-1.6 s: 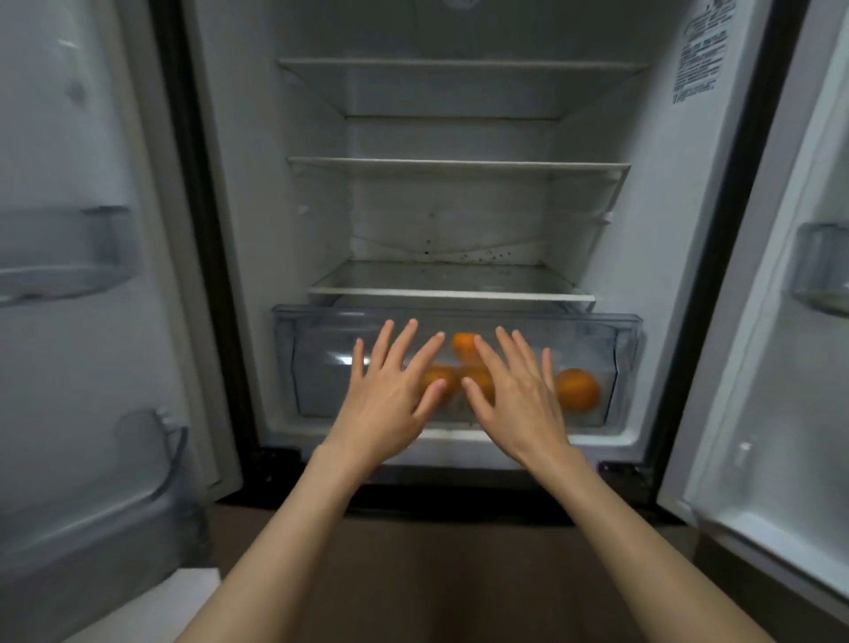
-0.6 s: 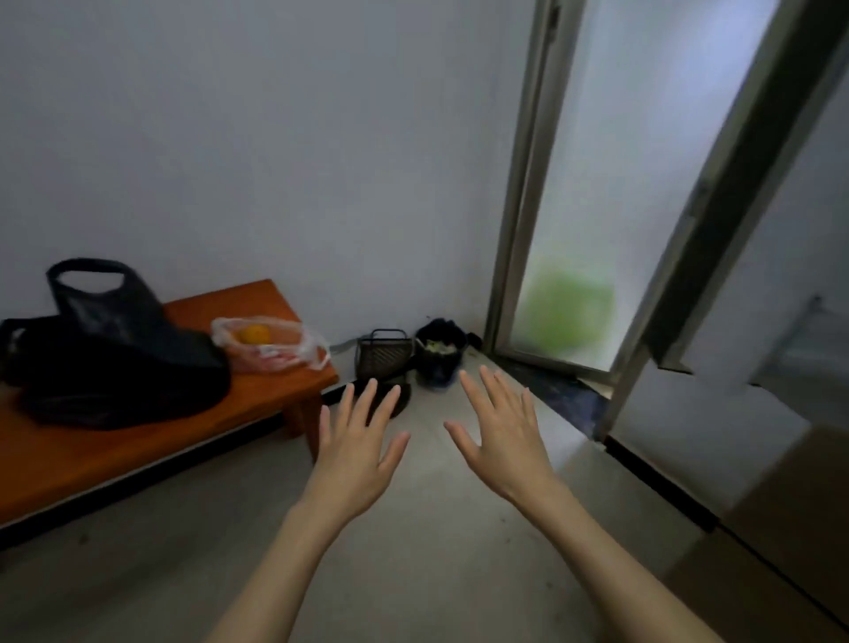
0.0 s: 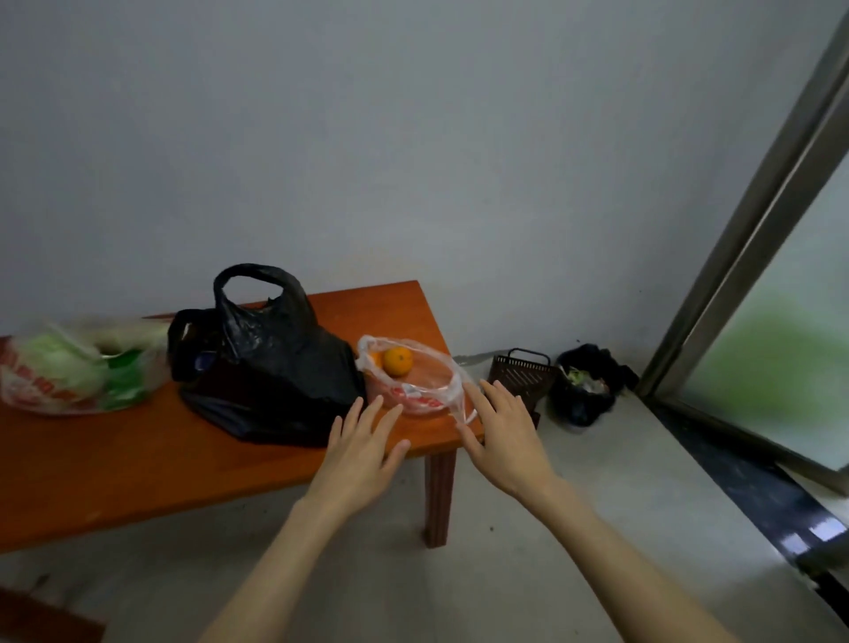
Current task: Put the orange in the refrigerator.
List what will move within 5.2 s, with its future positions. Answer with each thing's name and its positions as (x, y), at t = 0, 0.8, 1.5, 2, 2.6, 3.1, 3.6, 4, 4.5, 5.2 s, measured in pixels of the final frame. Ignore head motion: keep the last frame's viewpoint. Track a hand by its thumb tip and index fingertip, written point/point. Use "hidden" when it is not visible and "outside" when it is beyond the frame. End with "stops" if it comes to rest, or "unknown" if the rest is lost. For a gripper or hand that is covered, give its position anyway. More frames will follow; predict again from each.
deep orange-colored orange: (375, 359) (372, 362) (371, 363) (377, 346) (423, 318) (597, 441) hidden hidden hidden hidden
yellowish orange: (397, 361) (397, 361) (391, 356) (399, 359) (446, 339) (690, 523) hidden hidden hidden hidden
left hand: (406, 435)/(398, 397) (378, 350)/(377, 356) (363, 355)/(363, 340) (380, 344)/(371, 324) (425, 315)/(431, 287) (614, 445)/(616, 396) unknown
right hand: (456, 418)/(465, 376) (396, 364)/(398, 348) (395, 354)/(396, 340) (393, 360)/(401, 341) (432, 341)/(451, 313) (643, 515)/(720, 491) unknown

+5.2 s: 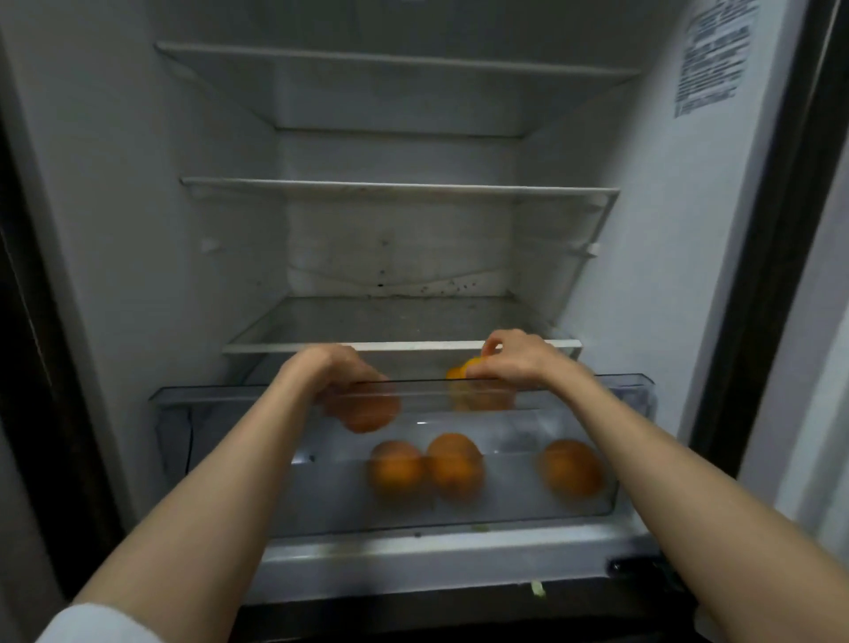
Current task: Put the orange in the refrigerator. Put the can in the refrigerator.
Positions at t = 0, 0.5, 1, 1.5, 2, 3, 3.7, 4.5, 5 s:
deep orange-colored orange: (367, 404) (286, 424) stops
yellowish orange: (480, 386) (503, 461) stops
left hand: (390, 385)/(365, 400) (375, 334)/(375, 341) (223, 609)/(248, 453) unknown
right hand: (465, 370)/(480, 366) (452, 344)/(474, 381) (313, 558)/(343, 436) unknown

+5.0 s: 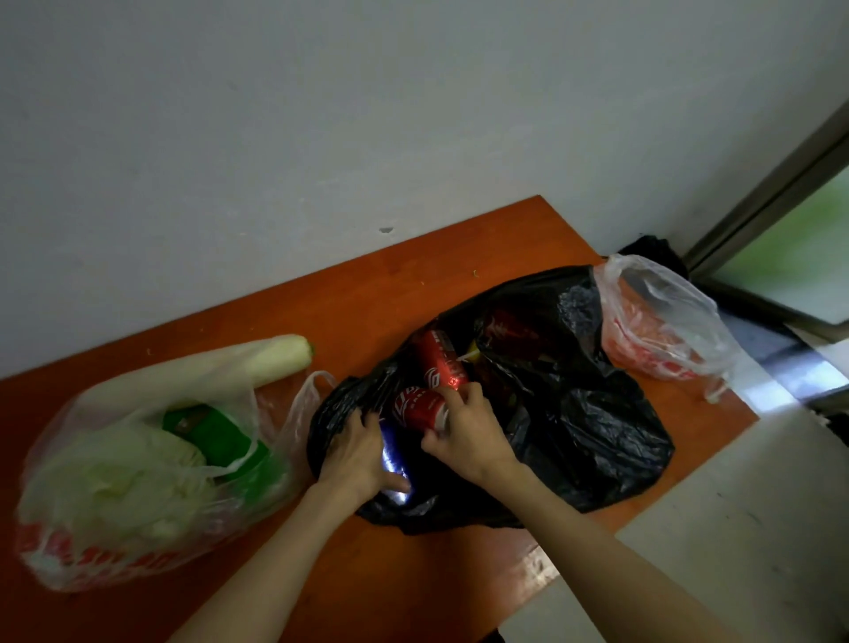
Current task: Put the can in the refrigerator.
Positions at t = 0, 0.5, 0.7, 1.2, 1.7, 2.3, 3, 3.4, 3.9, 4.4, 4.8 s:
blue soda can: (391, 461) (413, 467) (430, 468) outside outside hidden hidden hidden hidden hidden hidden
red cola can: (422, 408) (482, 435) (538, 464) outside hidden hidden hidden hidden hidden hidden hidden
left hand: (412, 482)/(375, 406) (432, 500)/(427, 431) (454, 510)/(453, 440) outside unknown
right hand: (424, 432)/(438, 382) (485, 446)/(515, 388) (552, 474)/(584, 415) outside unknown

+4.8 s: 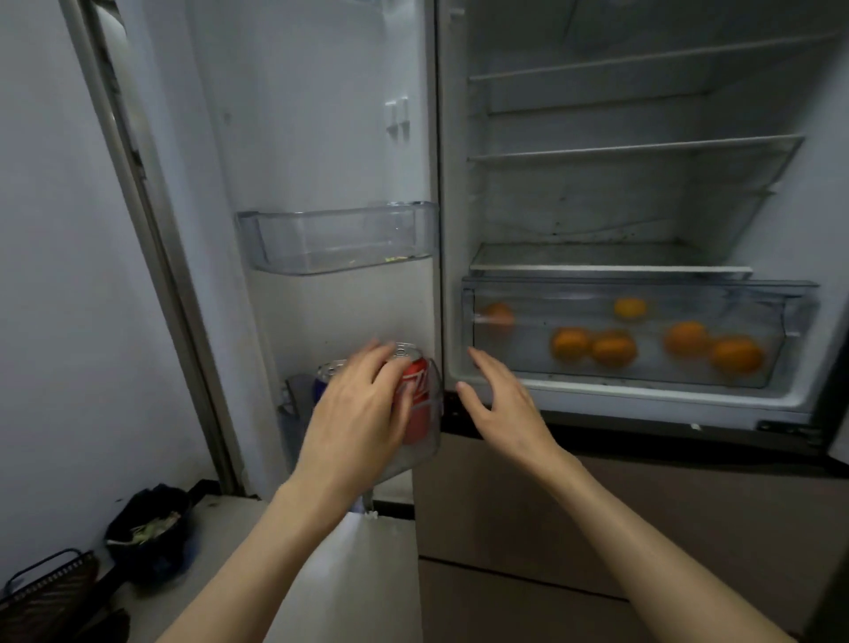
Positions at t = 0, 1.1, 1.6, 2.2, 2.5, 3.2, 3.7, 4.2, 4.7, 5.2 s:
clear plastic fridge drawer: (637, 335) (612, 289) (548, 341) stops
left hand: (410, 386)/(403, 367) (587, 307)/(569, 280) (581, 332)/(571, 301) (499, 607)/(472, 531) outside unknown
right hand: (456, 379)/(468, 338) (625, 310)/(639, 271) (621, 334)/(626, 298) (540, 605)/(540, 526) outside unknown

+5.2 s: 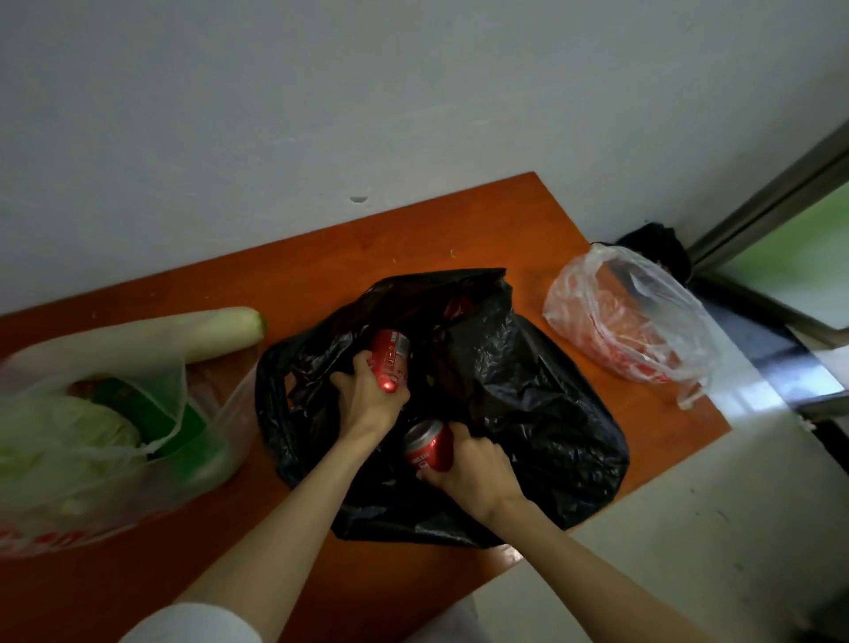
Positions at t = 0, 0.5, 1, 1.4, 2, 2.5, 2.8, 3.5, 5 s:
red cola can: (389, 359) (390, 359) outside outside hidden hidden hidden hidden hidden
red cola can: (430, 447) (456, 451) outside outside hidden hidden hidden hidden hidden
left hand: (406, 385)/(370, 349) (407, 359)/(374, 310) outside outside unknown
right hand: (419, 462)/(448, 420) (441, 476)/(477, 403) outside unknown

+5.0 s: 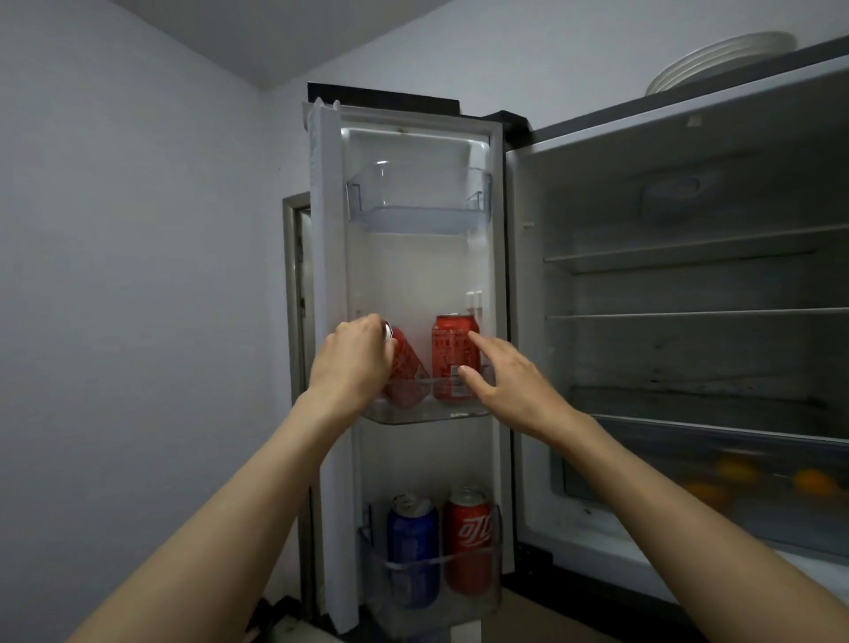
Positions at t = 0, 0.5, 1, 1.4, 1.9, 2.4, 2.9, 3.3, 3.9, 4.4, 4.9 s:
left hand: (388, 330)/(378, 333) (332, 378)/(319, 316) outside outside outside outside outside outside outside outside outside
right hand: (456, 364)/(468, 324) (386, 392)/(398, 327) outside outside outside outside outside outside outside outside outside

